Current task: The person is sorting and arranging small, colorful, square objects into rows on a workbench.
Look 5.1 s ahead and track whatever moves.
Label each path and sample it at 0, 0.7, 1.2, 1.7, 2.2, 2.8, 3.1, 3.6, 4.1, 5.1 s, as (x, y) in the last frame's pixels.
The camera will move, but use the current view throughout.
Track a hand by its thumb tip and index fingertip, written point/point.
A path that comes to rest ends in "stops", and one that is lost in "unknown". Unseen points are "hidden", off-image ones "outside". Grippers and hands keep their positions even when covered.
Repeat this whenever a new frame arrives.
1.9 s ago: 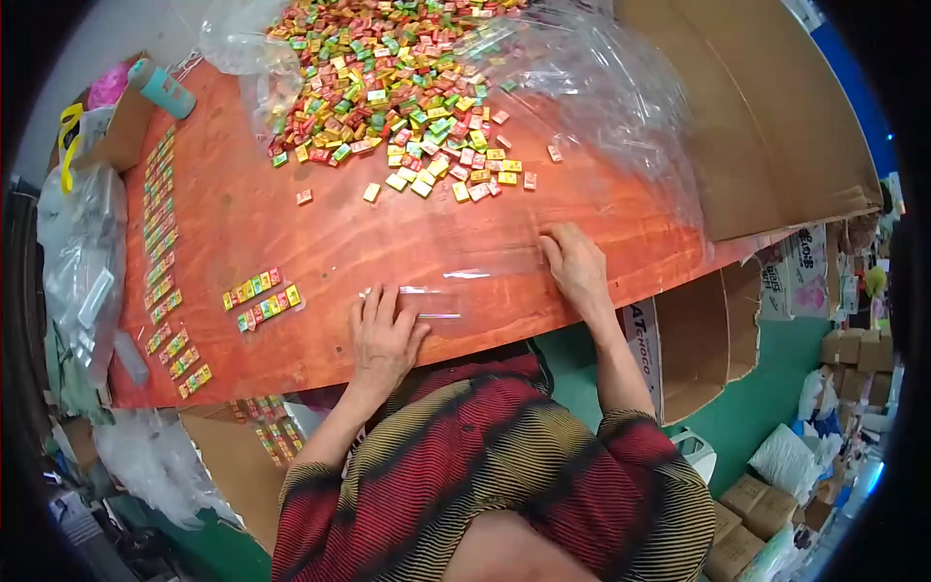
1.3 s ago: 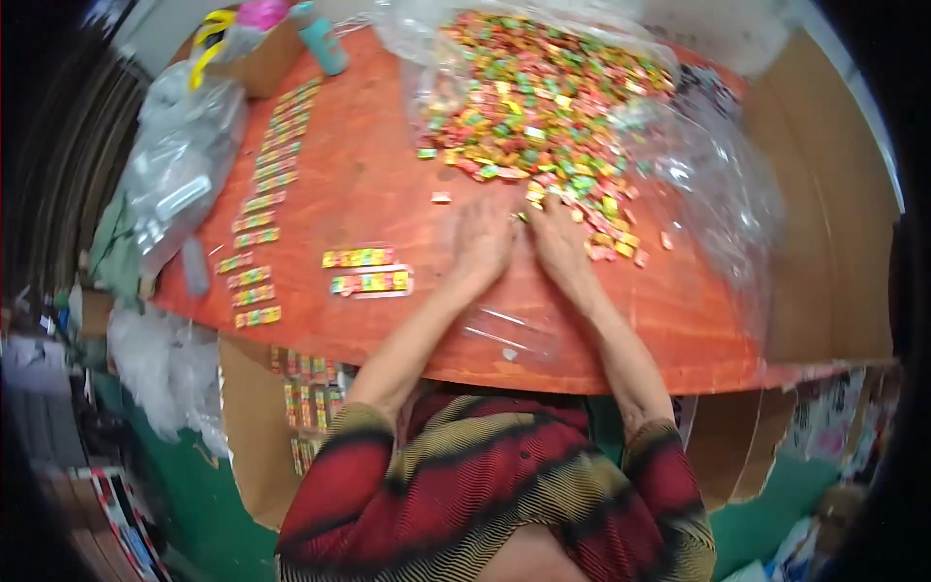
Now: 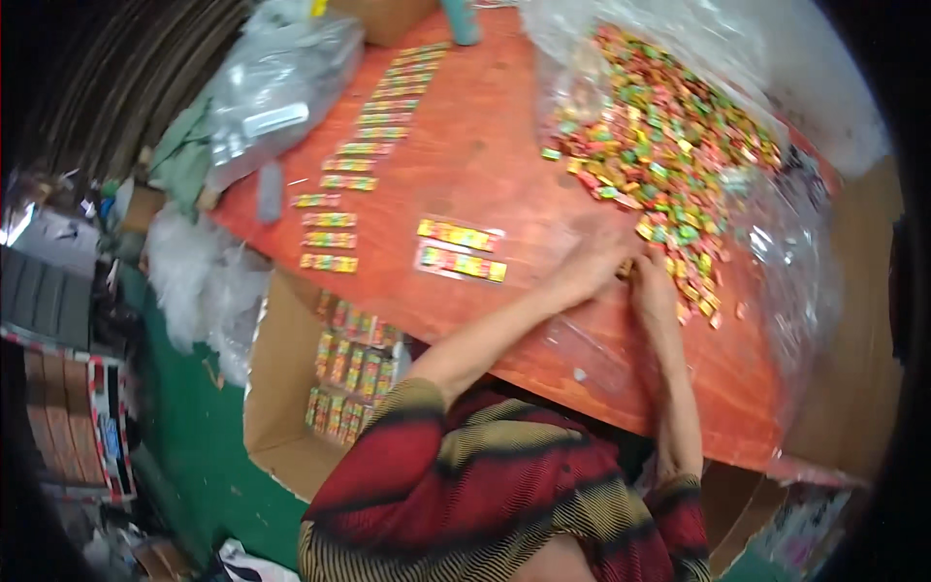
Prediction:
row of small colorful blocks: hidden (610, 262) (610, 266) (583, 253) (615, 269) (625, 279) (629, 282) (626, 288) (615, 302) (570, 337)
left hand: (618, 267)/(629, 256) (599, 283)/(614, 250) (596, 276)/(608, 249) (578, 273)/(593, 228) (606, 286)/(621, 250) (612, 290)/(629, 264) (613, 291)/(628, 264) (609, 296)/(625, 274) (600, 312)/(612, 294) (556, 330)/(570, 302)
right hand: (634, 272)/(630, 258) (615, 282)/(623, 256) (645, 256)/(652, 248) (606, 256)/(603, 238) (638, 288)/(641, 282) (655, 311)/(664, 299) (648, 306)/(658, 286) (639, 313)/(644, 291) (626, 326)/(630, 307) (586, 383)/(596, 359)

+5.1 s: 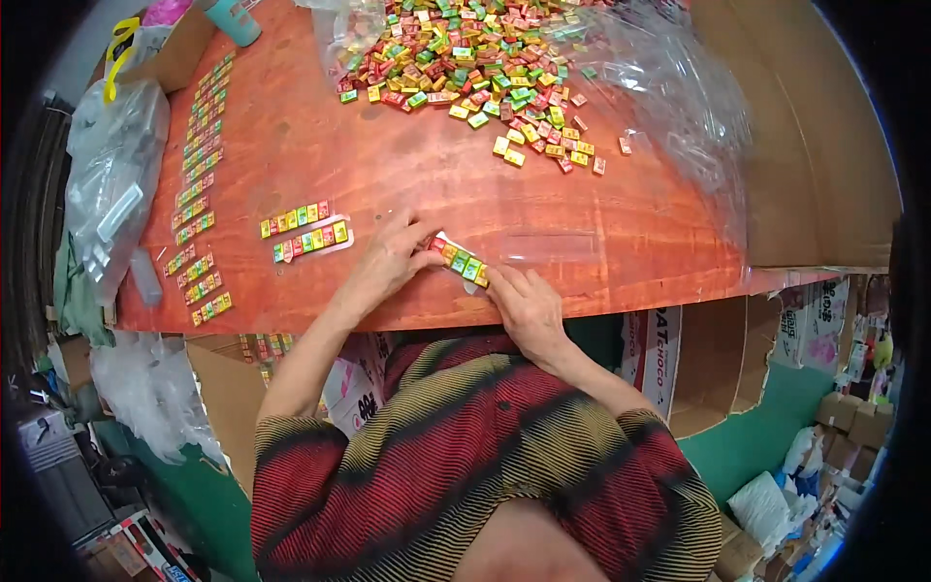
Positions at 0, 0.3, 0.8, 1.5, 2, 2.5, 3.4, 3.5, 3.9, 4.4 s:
clear plastic blister tray: (457, 260) (452, 269) (410, 271) (405, 271) (421, 270) (412, 267) (411, 261) stops
row of small colorful blocks: (457, 260) (455, 269) (413, 271) (406, 273) (420, 270) (407, 269) (407, 263) (408, 262) (408, 263) (418, 259)
left hand: (440, 261)/(440, 228) (445, 294)/(433, 241) (453, 314)/(430, 253) (430, 309)/(397, 259) (428, 313)/(398, 265) (392, 300)/(379, 269) (403, 289)/(393, 258) (403, 288)/(393, 260) (406, 288)/(395, 260) (415, 294)/(395, 253)
right hand: (497, 298)/(493, 270) (484, 323)/(491, 275) (452, 333)/(450, 273) (424, 286)/(409, 257) (454, 271)/(444, 247) (409, 277)/(407, 268) (429, 265)/(411, 245) (416, 278)/(397, 258) (413, 278)/(398, 259) (451, 261)/(438, 222)

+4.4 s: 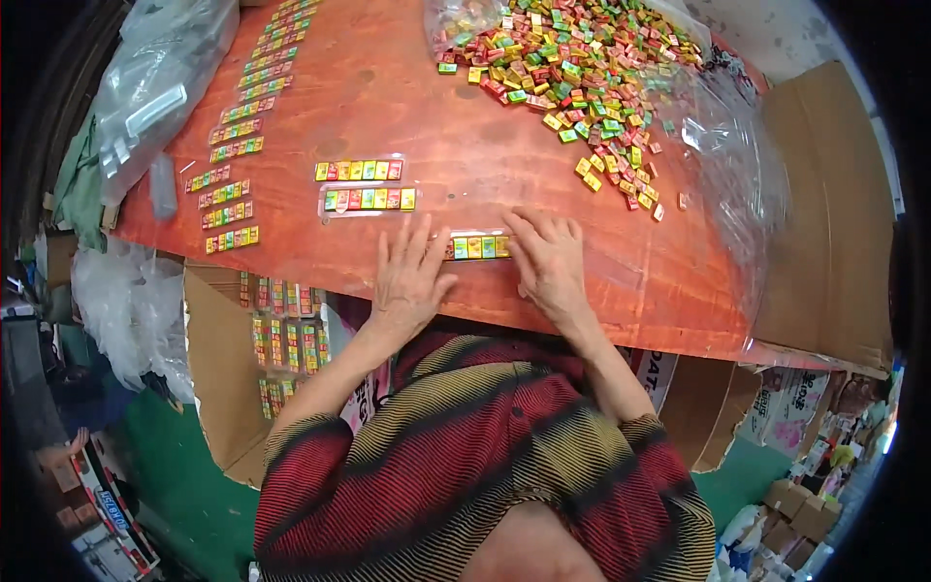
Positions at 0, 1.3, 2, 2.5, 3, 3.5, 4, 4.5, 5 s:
clear plastic blister tray: (473, 247) (340, 209) stops
clear plastic blister tray: (608, 269) (592, 256) (567, 237) (550, 268) (529, 272) stops
clear plastic blister tray: hidden hidden (679, 232) (643, 278) (634, 292) stops
row of small colorful blocks: (474, 247) (340, 209) stops
left hand: (453, 281)/(448, 235) (467, 260)/(467, 223) (582, 273)/(593, 238) (535, 263)/(534, 251) (545, 173)/(555, 136) (513, 188)/(526, 164) (507, 183)/(509, 159) (501, 186)/(497, 163) (497, 185)/(499, 165)
right hand: (502, 259)/(503, 217) (560, 265)/(578, 234) (670, 247)/(685, 239) (647, 275)/(655, 260) (618, 227)/(639, 194) (588, 191)/(592, 164) (577, 188)/(582, 168) (536, 180)/(534, 171) (529, 150)/(526, 127)

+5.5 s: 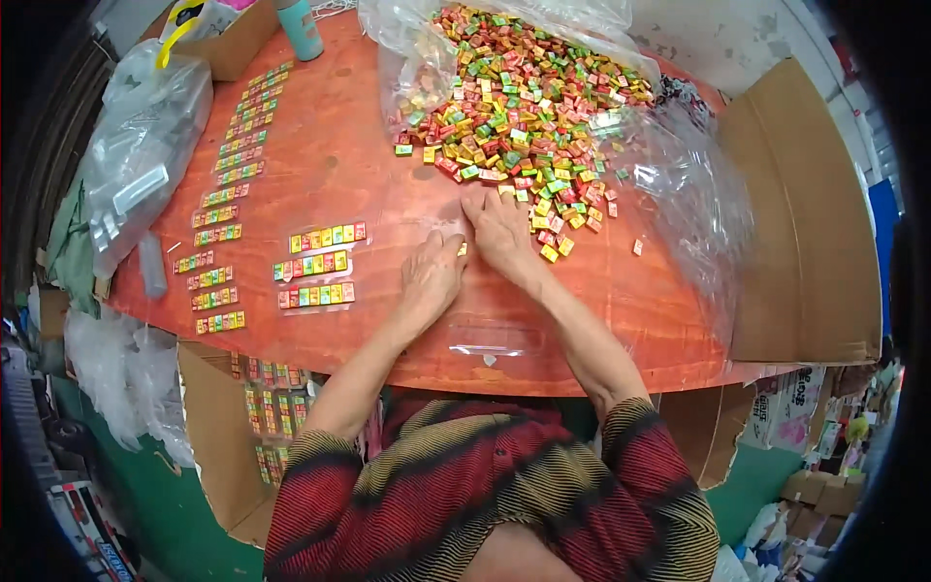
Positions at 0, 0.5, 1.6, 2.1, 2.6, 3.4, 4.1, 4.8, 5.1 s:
row of small colorful blocks: (461, 249) (459, 246) (459, 247) (461, 254) (488, 264) (506, 262) (493, 262) (515, 262) (520, 262)
left hand: (466, 260)/(463, 243) (467, 256)/(462, 241) (466, 262)/(462, 246) (465, 268)/(469, 243) (495, 282)/(489, 255) (511, 275)/(509, 255) (495, 275)/(494, 255) (516, 279)/(519, 255) (520, 277)/(520, 254)
right hand: (480, 221)/(470, 202) (469, 235)/(471, 210) (583, 219)/(581, 250) (588, 276)/(581, 250) (517, 275)/(511, 265) (541, 243)/(555, 242) (518, 266)/(513, 252) (545, 271)/(549, 263) (572, 257)/(578, 247)

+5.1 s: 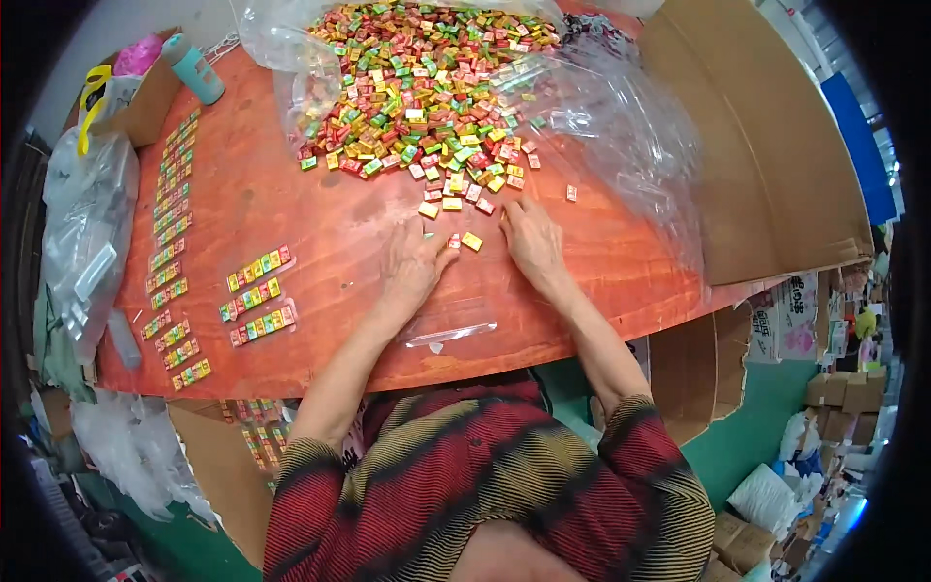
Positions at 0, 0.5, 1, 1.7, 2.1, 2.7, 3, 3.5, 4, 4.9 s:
clear plastic blister tray: (448, 324) (448, 324) (448, 324) (448, 324) (448, 324) (448, 324) (444, 323) (442, 325) (416, 336) (289, 348)
clear plastic blister tray: (559, 298) (559, 298) (559, 298) (559, 298) (559, 298) (559, 298) (559, 298) (559, 298) (559, 298) (488, 300)
row of small colorful blocks: (452, 242) (457, 243) (450, 246) (465, 244) (454, 251) (452, 286) (443, 326) (439, 327) (413, 339) (288, 348)
left hand: (457, 256)/(451, 233) (456, 257)/(451, 236) (455, 257)/(451, 235) (452, 257)/(450, 236) (444, 265)/(447, 236) (444, 295)/(444, 271) (439, 340)/(428, 310) (448, 371)/(426, 322) (443, 380)/(427, 330) (374, 344)/(358, 311)
right hand: (507, 222)/(511, 210) (491, 180)/(496, 177) (504, 184)/(508, 182) (498, 244)/(498, 224) (474, 265)/(471, 238) (471, 291)/(459, 267) (484, 332)/(471, 302) (461, 379)/(471, 316) (448, 393)/(451, 325) (489, 302)/(493, 278)

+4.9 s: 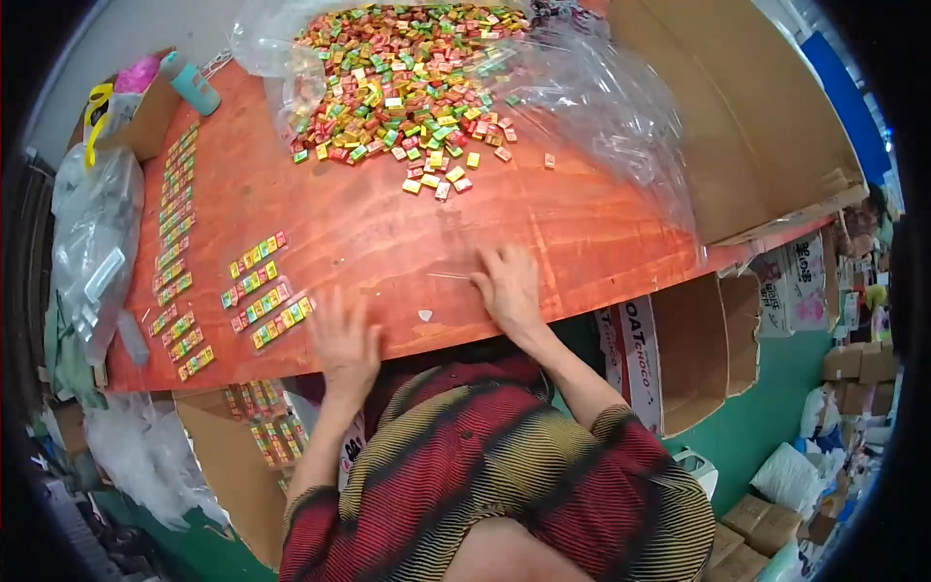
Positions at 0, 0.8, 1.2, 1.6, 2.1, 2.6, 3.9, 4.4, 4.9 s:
clear plastic blister tray: (473, 266) (410, 289) stops
handful of small colorful blocks: hidden (342, 159) (345, 161) (414, 205) (406, 203) (431, 222) (427, 234) (415, 235) (413, 234)
left hand: (369, 324)/(352, 291) (313, 166)/(300, 154) (337, 163)/(324, 143) (406, 228)/(399, 198) (406, 253)/(395, 224) (412, 232)/(412, 215) (428, 252)/(424, 229) (414, 250)/(411, 228) (408, 249)/(404, 228)
right hand: (480, 277)/(482, 252) (369, 150)/(355, 126) (352, 151)/(338, 131) (440, 207)/(424, 189) (415, 221)/(414, 210) (448, 220)/(441, 207) (464, 221)/(452, 206) (439, 219)/(436, 213) (432, 237)/(434, 216)

